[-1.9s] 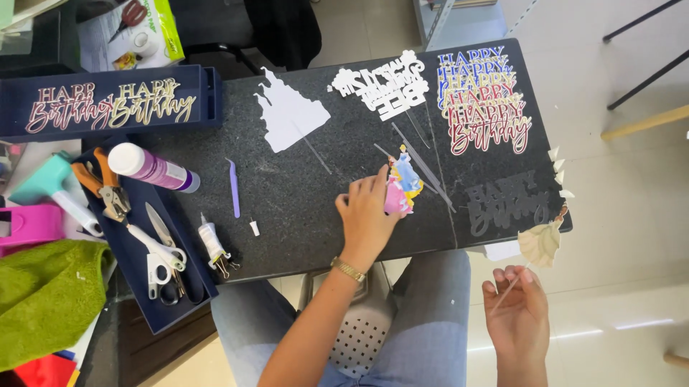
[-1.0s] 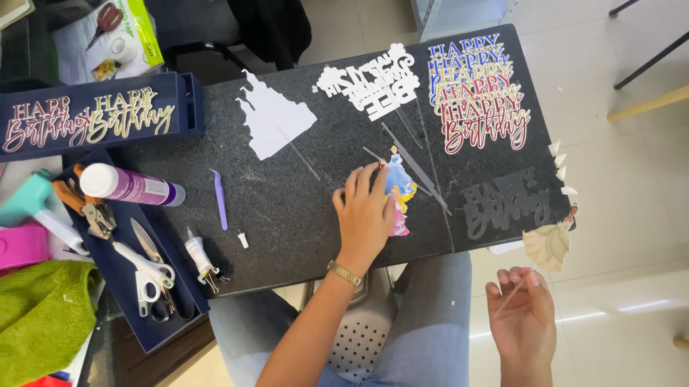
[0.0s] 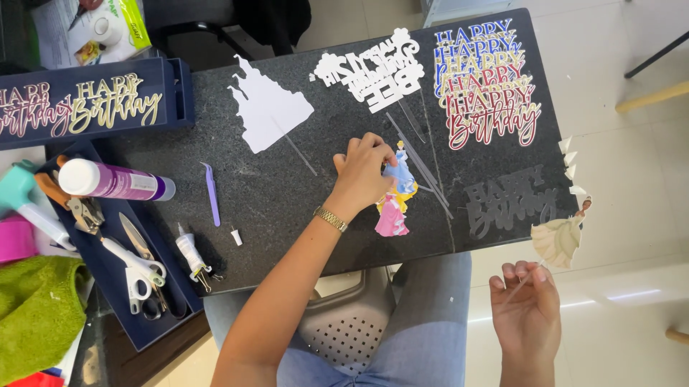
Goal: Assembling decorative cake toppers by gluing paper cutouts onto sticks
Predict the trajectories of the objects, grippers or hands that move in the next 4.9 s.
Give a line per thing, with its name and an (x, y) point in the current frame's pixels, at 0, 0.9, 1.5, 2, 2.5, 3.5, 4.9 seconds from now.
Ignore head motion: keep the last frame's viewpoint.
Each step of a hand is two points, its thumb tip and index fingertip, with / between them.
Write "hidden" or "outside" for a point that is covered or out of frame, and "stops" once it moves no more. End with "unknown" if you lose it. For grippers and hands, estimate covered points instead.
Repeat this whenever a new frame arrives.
pale green princess cutout on a stick: (558, 239) (559, 240) (555, 238) (471, 192) (449, 197) (482, 199) (430, 142)
blue dress princess cutout: (401, 171) (379, 142) (366, 121) (385, 193) (392, 222) (403, 216) (358, 161)
yellow dress princess cutout: (406, 191) (395, 155) (385, 132) (397, 210) (403, 241) (411, 211) (391, 149)
clear plastic stick: hidden hidden (353, 84) (380, 149) (366, 177) (388, 186) (338, 131)
left hand: (388, 179)/(393, 171) (368, 129)/(365, 126) (350, 113)/(347, 103) (376, 174)/(375, 168) (372, 198)/(375, 198) (376, 209)/(378, 204) (347, 150)/(339, 143)
right hand: (538, 270)/(531, 271) (537, 270)/(532, 273) (535, 268)/(529, 271) (451, 228)/(449, 224) (415, 232)/(417, 228) (425, 220)/(435, 214) (403, 166)/(409, 156)

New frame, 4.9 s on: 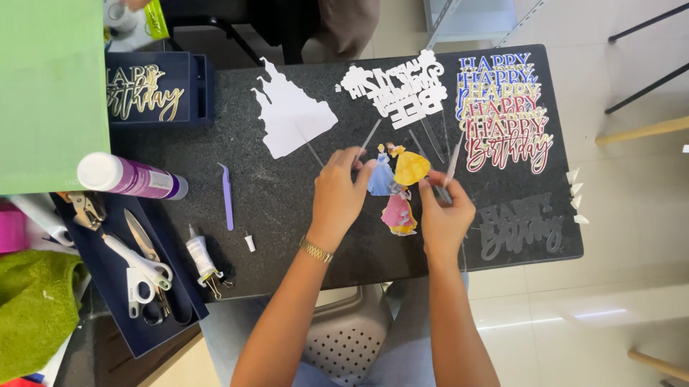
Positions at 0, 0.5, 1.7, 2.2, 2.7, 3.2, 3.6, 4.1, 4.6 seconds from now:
pale green princess cutout on a stick: (453, 163) (391, 184) (324, 240) (278, 185) (265, 148) (259, 151) stops
yellow dress princess cutout: (410, 166) (402, 166) (402, 166) (402, 166) (402, 166) (402, 166) (402, 166) (402, 166) (394, 164)
clear plastic stick: (365, 144) (313, 193) (268, 254) (200, 251) (216, 243) (231, 235) (264, 259) (319, 277) (267, 272)
left hand: (373, 165)/(364, 156) (337, 203)/(337, 198) (310, 252)/(300, 293) (234, 252)/(230, 226) (219, 281)/(232, 255) (239, 253)/(259, 254) (312, 279)/(313, 256) (295, 292)/(306, 284) (261, 299)/(276, 284)
right hand: (422, 183)/(430, 174) (391, 215)/(383, 209) (335, 282)/(333, 269) (297, 211)/(297, 211) (279, 170)/(282, 167) (267, 275)/(260, 272) (319, 279)/(315, 279) (436, 183)/(448, 177) (372, 185)/(391, 157)

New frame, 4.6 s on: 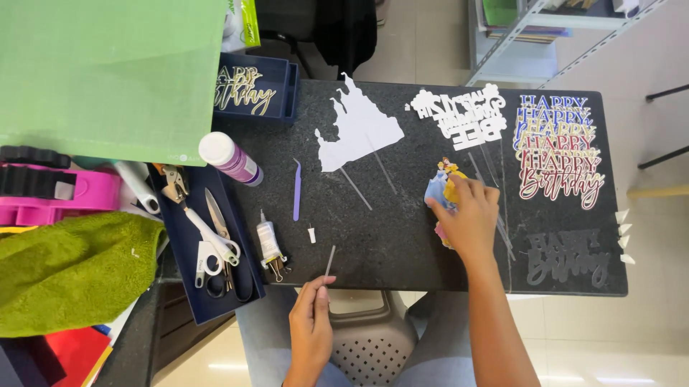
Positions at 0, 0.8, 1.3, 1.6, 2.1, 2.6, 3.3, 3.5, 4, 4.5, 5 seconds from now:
yellow dress princess cutout: (453, 184) (459, 181) (443, 243) (419, 232) (391, 250) stops
clear plastic stick: (328, 267) (319, 271) (384, 226) (338, 244) (219, 348) outside outside outside outside outside outside
glue tube with binder clip: (268, 242) (268, 242) (268, 242) (268, 242) (265, 244) (428, 265) outside outside outside outside outside
left hand: (321, 290)/(334, 279) (312, 296)/(326, 282) (371, 240)/(375, 233) (328, 267)/(339, 261) (221, 369)/(237, 361) outside outside outside outside outside outside
right hand: (431, 201)/(452, 177) (449, 175)/(462, 176) (452, 222)/(445, 224) (419, 237)/(414, 226) (278, 229)/(247, 237) (400, 279)/(412, 261) outside outside outside outside outside

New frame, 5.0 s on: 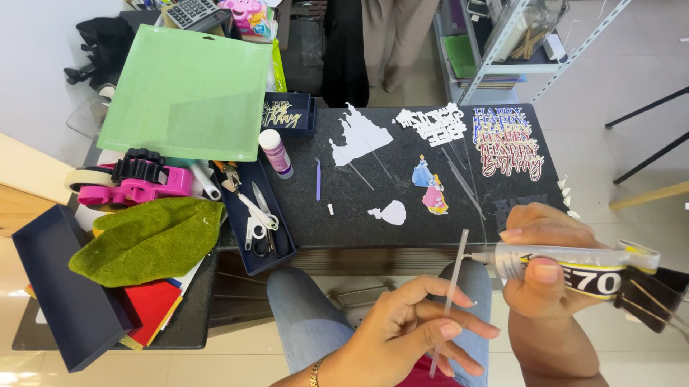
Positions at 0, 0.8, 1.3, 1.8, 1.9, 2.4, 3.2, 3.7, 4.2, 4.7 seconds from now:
clear plastic stick: (449, 301) (451, 305) (452, 306) (451, 306) (452, 306) (450, 304) (453, 307) (328, 269) (294, 288) (262, 307)
glue tube with binder clip: (563, 272) (570, 264) (569, 256) (569, 302) (563, 300) (556, 299) (568, 277) (382, 203) (325, 229) hidden
left hand: (455, 319)/(465, 309) (458, 325)/(469, 314) (459, 325)/(470, 314) (457, 324)/(470, 314) (459, 322)/(471, 313) (458, 321)/(470, 310) (458, 330)/(468, 317) (343, 303)/(349, 296) unknown
right hand: (542, 263)/(519, 243) (551, 248)/(582, 236) (549, 243)/(599, 224) (555, 296)/(528, 262) (547, 292)/(522, 261) (537, 290)/(514, 258) (552, 263)/(547, 240) (377, 210)/(368, 182) (333, 219)/(313, 214) (305, 210)/(307, 212)

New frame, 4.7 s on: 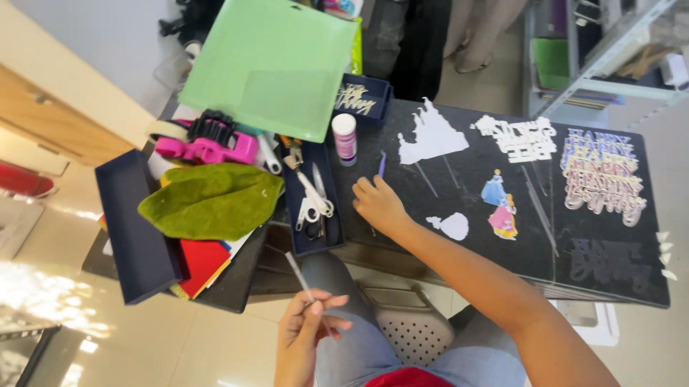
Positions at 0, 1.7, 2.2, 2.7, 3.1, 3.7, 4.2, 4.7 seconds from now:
yellow dress princess cutout: (452, 226) (452, 226) (452, 226) (452, 226) (452, 226) (469, 290) (504, 285) (470, 295)
clear plastic stick: (308, 292) hidden (505, 310) (505, 310) (507, 303) (508, 280) (567, 285) (493, 341)
left hand: (317, 303)/(327, 299) (466, 315)/(476, 319) (412, 301)/(426, 260) (388, 302)/(403, 281) (427, 271)/(435, 250) (462, 286)/(465, 286) (428, 263)/(422, 255) (478, 305)/(483, 280)
right hand: (361, 200)/(362, 203) (494, 361)/(485, 350) (494, 333)/(487, 323) (502, 331)/(494, 318) (507, 325)/(498, 315) (477, 303)/(488, 281) (511, 292)/(520, 304) (478, 311)/(481, 314)

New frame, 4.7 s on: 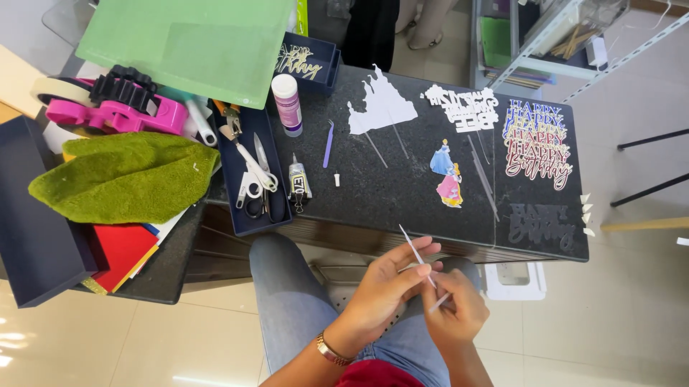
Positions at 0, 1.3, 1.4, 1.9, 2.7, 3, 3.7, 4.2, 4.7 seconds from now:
yellow dress princess cutout: (419, 258) (403, 261) (404, 263) (402, 264) (404, 264) (404, 264) (448, 247) (438, 247) (427, 253)
clear plastic stick: (440, 301) (421, 291) (418, 293) (415, 293) (414, 291) (415, 292) (448, 293) (438, 295) (435, 296)
left hand: (426, 267)/(432, 242) (378, 275)/(413, 236) (379, 276)/(414, 236) (377, 278)/(413, 237) (378, 279)/(414, 237) (379, 280)/(414, 238) (392, 247)/(419, 233) (395, 247)/(406, 250) (387, 259)/(399, 216)
right hand: (426, 273)/(429, 276) (433, 312)/(424, 301) (430, 313)/(421, 302) (426, 309)/(419, 298) (424, 305)/(418, 297) (423, 306)/(419, 296) (451, 296)/(437, 303) (443, 297)/(428, 304) (437, 302)/(423, 299)

